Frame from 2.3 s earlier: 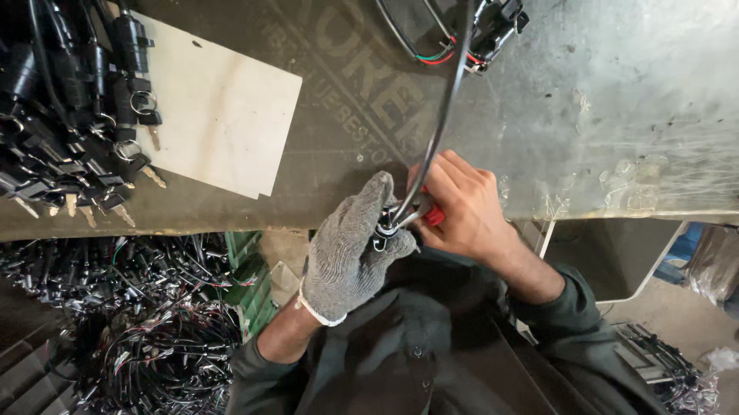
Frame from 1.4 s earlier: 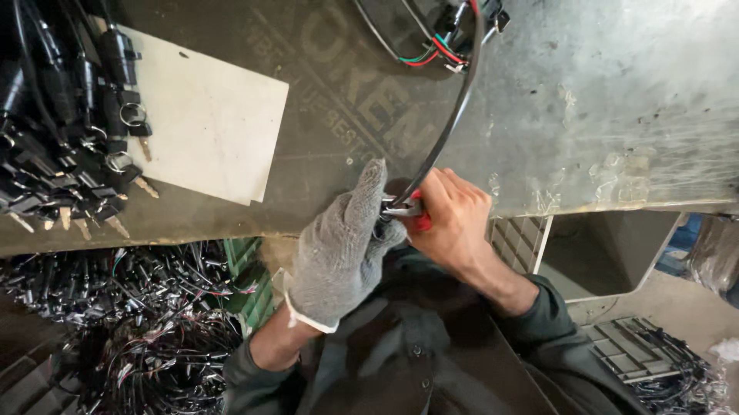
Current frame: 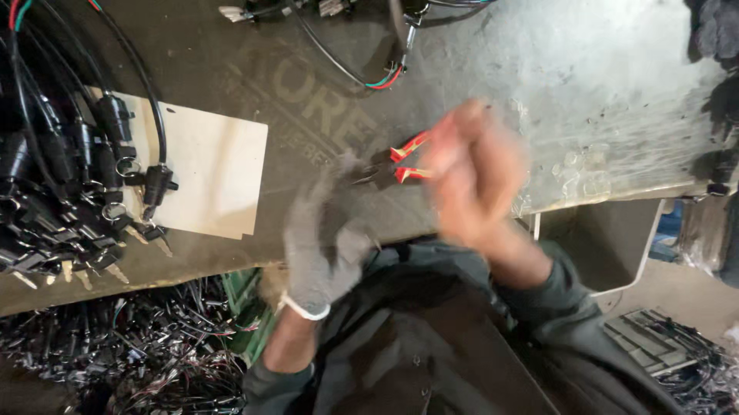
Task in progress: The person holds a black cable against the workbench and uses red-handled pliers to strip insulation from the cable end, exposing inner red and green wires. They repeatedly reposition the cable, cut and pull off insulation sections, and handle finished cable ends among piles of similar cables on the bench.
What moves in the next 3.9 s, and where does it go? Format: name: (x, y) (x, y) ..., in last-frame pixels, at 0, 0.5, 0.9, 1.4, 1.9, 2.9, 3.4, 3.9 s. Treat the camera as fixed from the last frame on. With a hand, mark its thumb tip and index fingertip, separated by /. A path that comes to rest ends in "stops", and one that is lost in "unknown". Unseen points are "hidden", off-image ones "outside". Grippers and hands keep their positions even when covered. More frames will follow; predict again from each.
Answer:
black cable with key switch: hidden (349, 229) (337, 256) (475, 288) (337, 184) (280, 233) (288, 222) (291, 231)
left hand: (367, 227)/(344, 178) (361, 231)/(358, 213) (263, 270)/(303, 244) (455, 309)/(461, 305) (330, 227)/(353, 199) (387, 246)/(375, 219) (386, 250)/(383, 208) (381, 271)/(386, 249)
right hand: (445, 141)/(434, 132) (351, 272)/(349, 269) (344, 270)/(349, 251) (655, 184)/(540, 264) (388, 206)/(354, 160) (397, 230)/(385, 201) (385, 246)/(383, 238) (396, 271)/(380, 275)

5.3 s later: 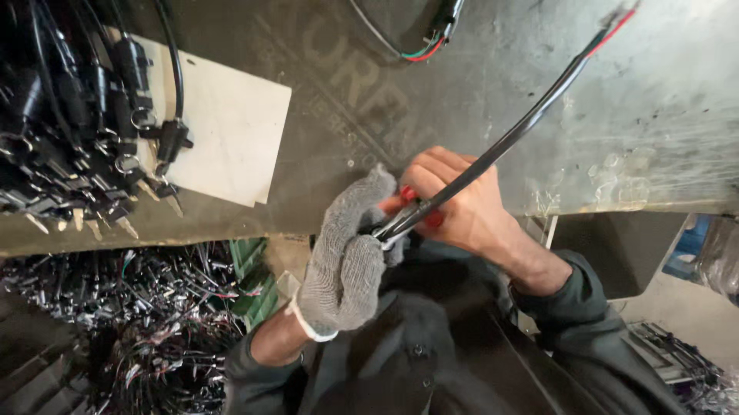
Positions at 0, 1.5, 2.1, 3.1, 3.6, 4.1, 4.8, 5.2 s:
red-handled pliers: (418, 210) (426, 221) (427, 124) stops
black cable with key switch: (491, 156) (493, 203) hidden hidden hidden hidden hidden hidden
black cable with key switch: (387, 43) (387, 43) (392, 46) (337, 260) (504, 305) (349, 140) (283, 216) (286, 197)
left hand: (373, 245)/(369, 182) (396, 273)/(411, 211) (234, 156)/(154, 109) (299, 228)/(323, 212) (480, 322)/(492, 304) (338, 199)/(369, 185) (389, 217)/(370, 198) (387, 206)/(371, 188)
right hand: (387, 201)/(414, 186) (378, 228)/(413, 204) (408, 63)/(420, 19) (363, 275)/(360, 252) (667, 266)/(569, 322) (422, 165)/(380, 131) (398, 207)/(391, 177) (397, 203)/(396, 177)

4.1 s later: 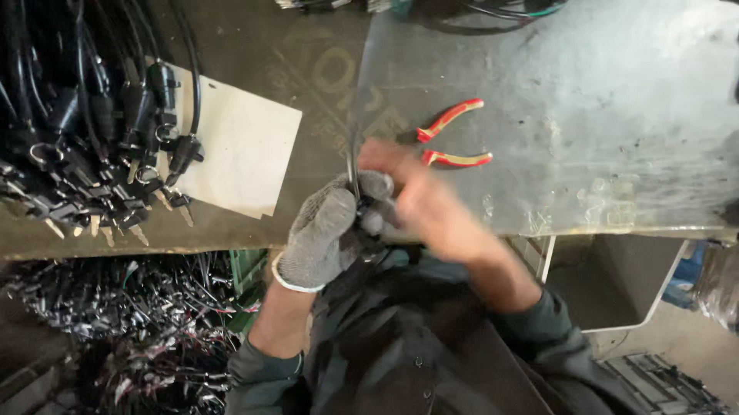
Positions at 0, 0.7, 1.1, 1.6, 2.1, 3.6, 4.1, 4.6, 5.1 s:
red-handled pliers: (426, 145) (426, 145) (426, 145) (426, 145) (426, 145) (426, 145) (426, 145) (426, 145) (497, 173)
black cable with key switch: (353, 156) (289, 225) (293, 207) (292, 241) (311, 177) (439, 183) (448, 160) (407, 137) (437, 158)
left hand: (342, 210)/(370, 198) (388, 230)/(370, 211) (387, 219)/(372, 202) (388, 232)/(379, 213) (399, 235)/(388, 196) (359, 238)/(379, 218) (382, 255)/(378, 210) (362, 225)/(372, 206) (363, 227)/(383, 214)
right hand: (419, 180)/(382, 150) (397, 221)/(391, 192) (396, 217)/(396, 192) (394, 227)/(391, 201) (399, 230)/(398, 231) (415, 213)/(396, 213) (426, 211)/(398, 207) (388, 184)/(397, 142) (428, 200)/(433, 181)

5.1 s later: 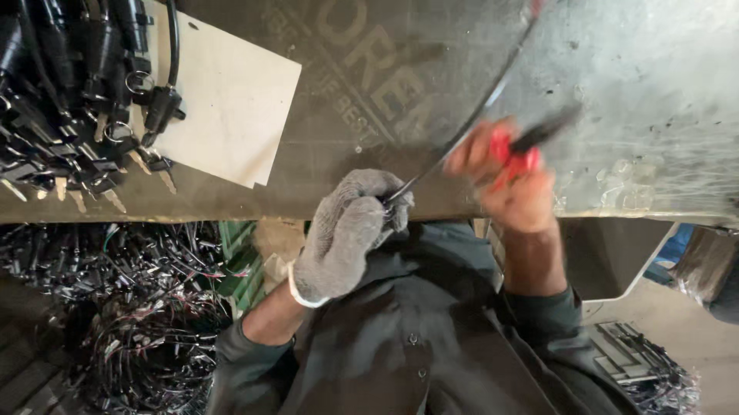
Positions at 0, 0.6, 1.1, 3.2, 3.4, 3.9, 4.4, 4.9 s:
red-handled pliers: (517, 150) (418, 191) (413, 196) (441, 108) stops
black cable with key switch: (462, 133) (464, 134) (447, 122) hidden hidden hidden hidden hidden
black cable with key switch: hidden hidden hidden hidden hidden outside (404, 218) (352, 193)
left hand: (372, 206)/(393, 191) (386, 217)/(378, 158) (413, 255)/(379, 180) (373, 181)/(336, 116) (387, 186)/(371, 136) (409, 202)/(406, 160) (418, 183)/(425, 188) (348, 214)/(367, 209)
right hand: (439, 177)/(446, 155) (386, 189)/(422, 174) (398, 192)/(406, 177) unknown

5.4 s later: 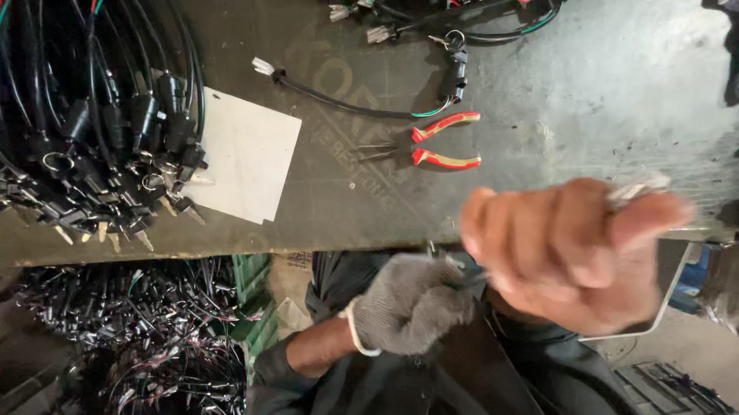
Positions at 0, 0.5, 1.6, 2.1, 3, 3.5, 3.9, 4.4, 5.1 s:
red-handled pliers: (419, 145) (419, 145) (419, 145) (419, 145) (419, 145) (419, 145) (419, 145) (430, 149) (406, 213)
black cable with key switch: (476, 278) (310, 176) (294, 188) (347, 161) (407, 135) (469, 175) (383, 213) (394, 133) (439, 168)
left hand: (454, 300)/(459, 293) (353, 209)/(357, 192) (389, 227)/(374, 204) (406, 238)/(417, 198) (396, 228)/(382, 178) (398, 230)/(388, 197) (391, 235)/(378, 190) (355, 223)/(364, 207) (364, 236)/(367, 195)
right hand: (666, 207)/(591, 278) (369, 238)/(366, 208) (398, 228)/(395, 199) (407, 233)/(402, 235) (406, 229)/(408, 202) (430, 214)/(407, 194) (409, 202)/(388, 187) (420, 171)/(445, 136) (372, 213)/(405, 197)

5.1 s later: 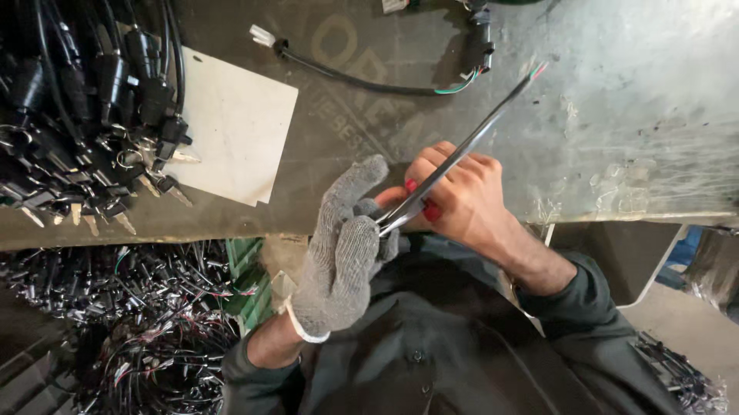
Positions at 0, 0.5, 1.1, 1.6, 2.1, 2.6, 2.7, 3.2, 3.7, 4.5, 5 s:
red-handled pliers: (418, 201) (420, 208) (419, 214) (426, 215) (401, 188) (420, 157) stops
black cable with key switch: (460, 152) (425, 137) (431, 133) (469, 170) hidden hidden hidden hidden hidden hidden hidden
black cable with key switch: (390, 89) (390, 89) (390, 89) (390, 89) (390, 89) (431, 70) (437, 115) (385, 269) (297, 209) (343, 141) (286, 197)
left hand: (373, 228)/(375, 181) (402, 237)/(366, 184) (376, 219)/(363, 194) (402, 270)/(392, 205) (354, 219)/(312, 165) (365, 185)/(329, 134) (404, 207)/(384, 139) (420, 219)/(452, 187) (296, 265)/(340, 223) (362, 204)/(381, 176) (382, 210)/(372, 186)
right hand: (379, 199)/(418, 182) (390, 202)/(416, 186) (415, 217)/(427, 200) (372, 205)/(411, 190) (388, 199)/(410, 165) (418, 80)/(427, 66) (447, 142)/(442, 127) (428, 296)/(408, 283) (433, 225)/(444, 183) (401, 204)/(380, 139) (405, 212)/(402, 169)

